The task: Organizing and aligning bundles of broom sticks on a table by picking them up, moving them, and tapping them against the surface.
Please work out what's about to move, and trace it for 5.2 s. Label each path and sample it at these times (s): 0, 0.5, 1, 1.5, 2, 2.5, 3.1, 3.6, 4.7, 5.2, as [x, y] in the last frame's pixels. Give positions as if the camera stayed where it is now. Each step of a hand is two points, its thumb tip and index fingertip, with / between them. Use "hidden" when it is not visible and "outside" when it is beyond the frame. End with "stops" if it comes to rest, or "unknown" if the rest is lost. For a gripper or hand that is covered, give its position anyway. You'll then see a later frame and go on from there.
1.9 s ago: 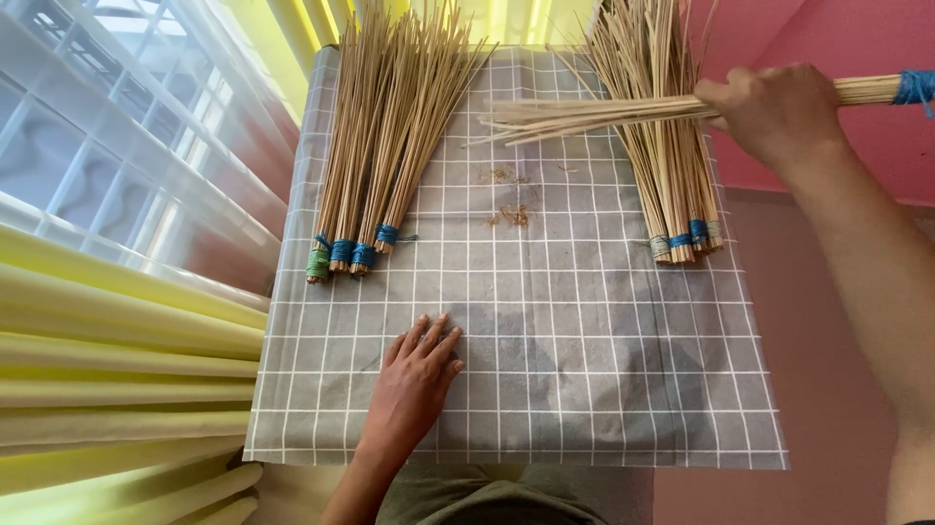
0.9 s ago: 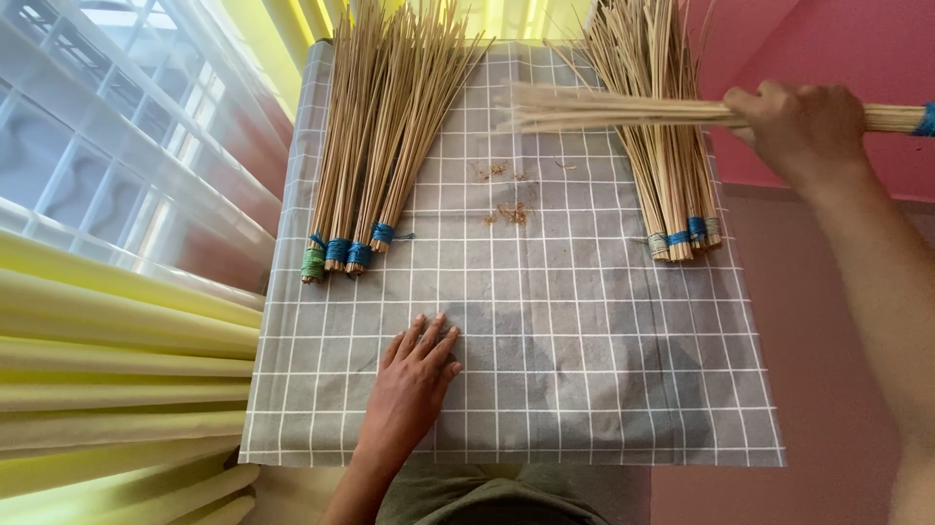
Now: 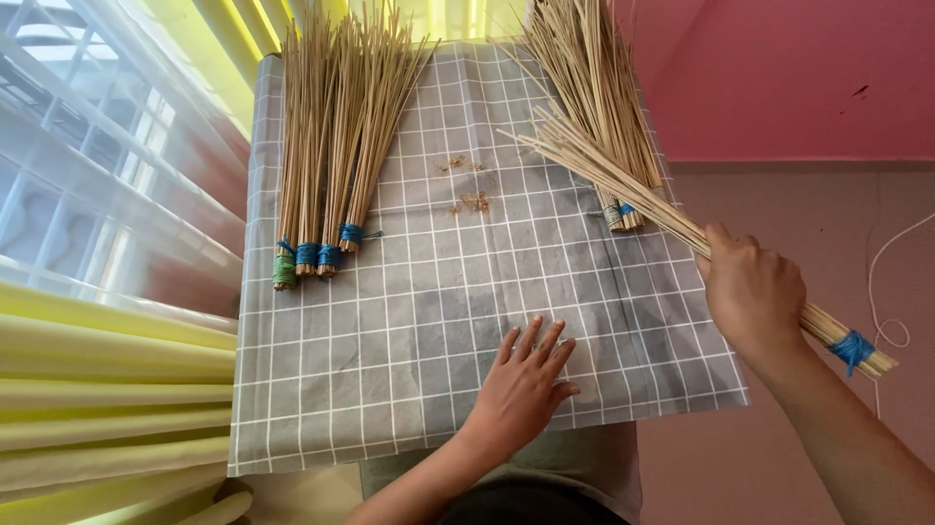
broom stick bundle with blue binding: [700, 242] [685, 255] [649, 253] [701, 217] [610, 164] [609, 154] [651, 160] [658, 167] [606, 209] [633, 249]
left hand: [578, 387]/[573, 341] [545, 317]/[545, 300] [497, 159]/[487, 155] [469, 171]/[470, 170] [393, 201]/[394, 176] [372, 194]/[397, 172] [365, 195]/[394, 171] [374, 196]/[390, 184] [363, 197]/[379, 156] [381, 198]/[392, 178]
right hand: [697, 265]/[720, 256] [684, 279]/[703, 265] [652, 279]/[663, 261] [701, 241]/[722, 243] [600, 192]/[613, 184] [598, 175]/[604, 168] [625, 183]/[636, 180] [629, 186]/[639, 177] [595, 232]/[594, 227] [633, 271]/[625, 254]

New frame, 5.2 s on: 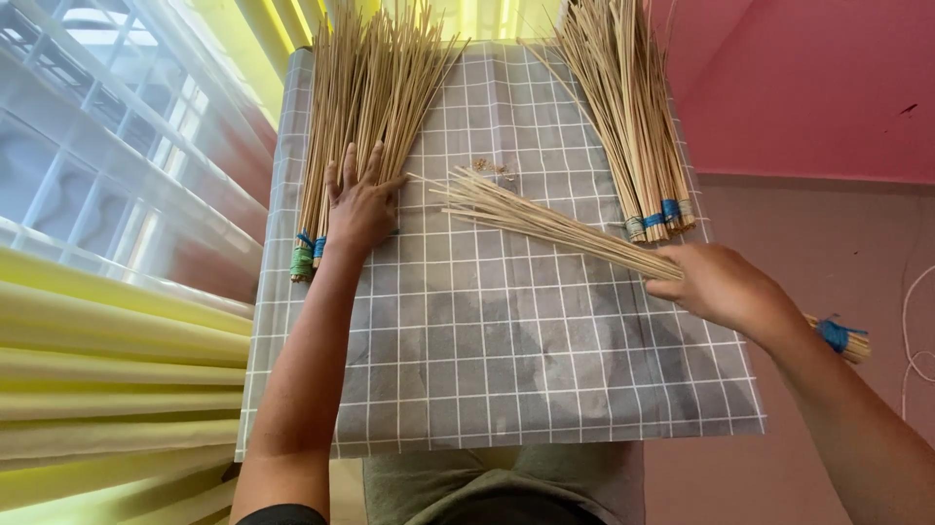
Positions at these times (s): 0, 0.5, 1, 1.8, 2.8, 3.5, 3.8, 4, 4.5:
broom stick bundle with blue binding: [650, 264] [674, 198] [668, 220] [581, 229] [465, 137] [341, 130] [342, 132] [342, 123] [345, 130]
left hand: [398, 196]/[410, 177] [399, 194]/[413, 176] [490, 172]/[492, 155] [621, 219]/[602, 232] [466, 170]/[454, 188] [362, 156]/[331, 155] [369, 155]/[333, 150] [364, 121]/[352, 111] [549, 233]/[564, 178]
right hand: [648, 287]/[642, 269] [660, 216]/[671, 219] [674, 254]/[675, 262] [564, 276]/[574, 262] [463, 205]/[466, 193] [484, 285]/[484, 263] [479, 284]/[476, 260] [503, 235]/[492, 227] [557, 170]/[506, 156]

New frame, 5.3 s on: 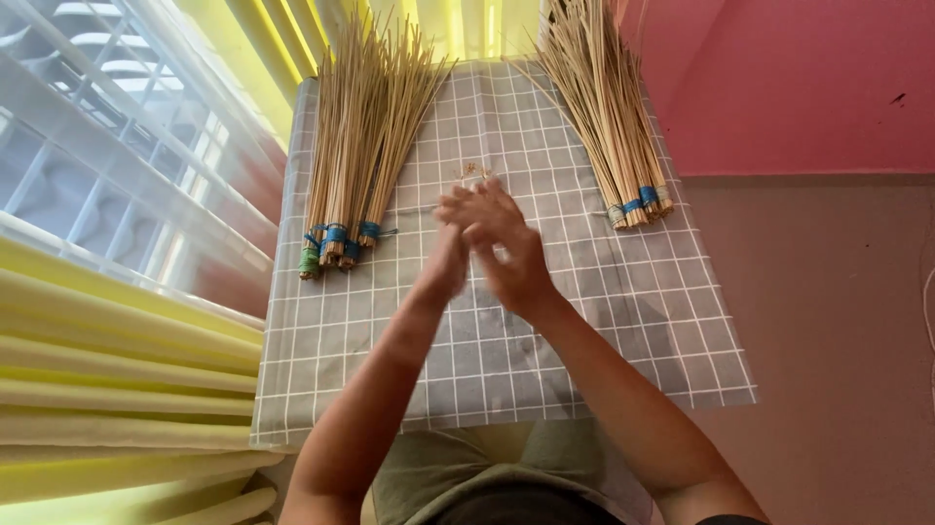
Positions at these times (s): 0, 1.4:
left hand: [472, 213]/[484, 189] [433, 482]/[435, 484]
right hand: [466, 228]/[437, 212] [588, 491]/outside

